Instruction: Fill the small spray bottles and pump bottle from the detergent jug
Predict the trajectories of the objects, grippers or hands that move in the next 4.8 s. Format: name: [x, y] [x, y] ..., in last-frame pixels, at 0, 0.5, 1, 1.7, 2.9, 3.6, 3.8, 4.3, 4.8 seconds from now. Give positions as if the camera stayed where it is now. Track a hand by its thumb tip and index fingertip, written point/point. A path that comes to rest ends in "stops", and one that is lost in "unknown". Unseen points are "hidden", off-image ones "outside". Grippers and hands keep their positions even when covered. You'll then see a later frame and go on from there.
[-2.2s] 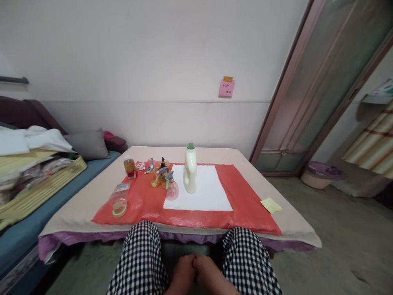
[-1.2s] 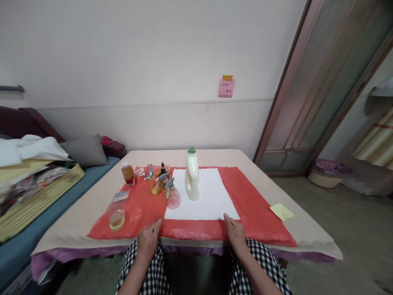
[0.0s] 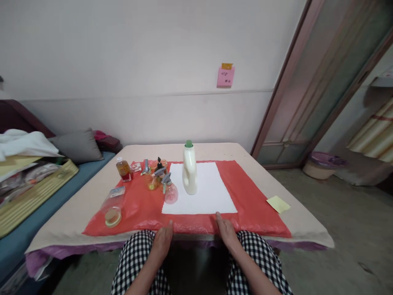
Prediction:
pale green detergent jug: [190, 169] [190, 169] [190, 169] [190, 169] [189, 169] [217, 163] [222, 166] [217, 177] [215, 176]
pink spray bottle body: [171, 193] [171, 193] [171, 193] [171, 193] [171, 193] [181, 186] [184, 185] [185, 177] [183, 176]
grey and green trigger spray head: [166, 180] [166, 180] [165, 179] [156, 207] [155, 211] stops
left hand: [168, 229]/[172, 226] [166, 193]/[156, 190] [159, 175]/[159, 177] [160, 207]/[158, 208] [174, 216]/[177, 217] unknown
right hand: [217, 212]/[222, 229] [210, 214]/[217, 229] [207, 215]/[212, 228] [207, 215]/[212, 228] [188, 176]/[191, 175] [223, 165]/[226, 166] [229, 167]/[232, 168] [232, 172]/[230, 172] [226, 172]/[227, 174]

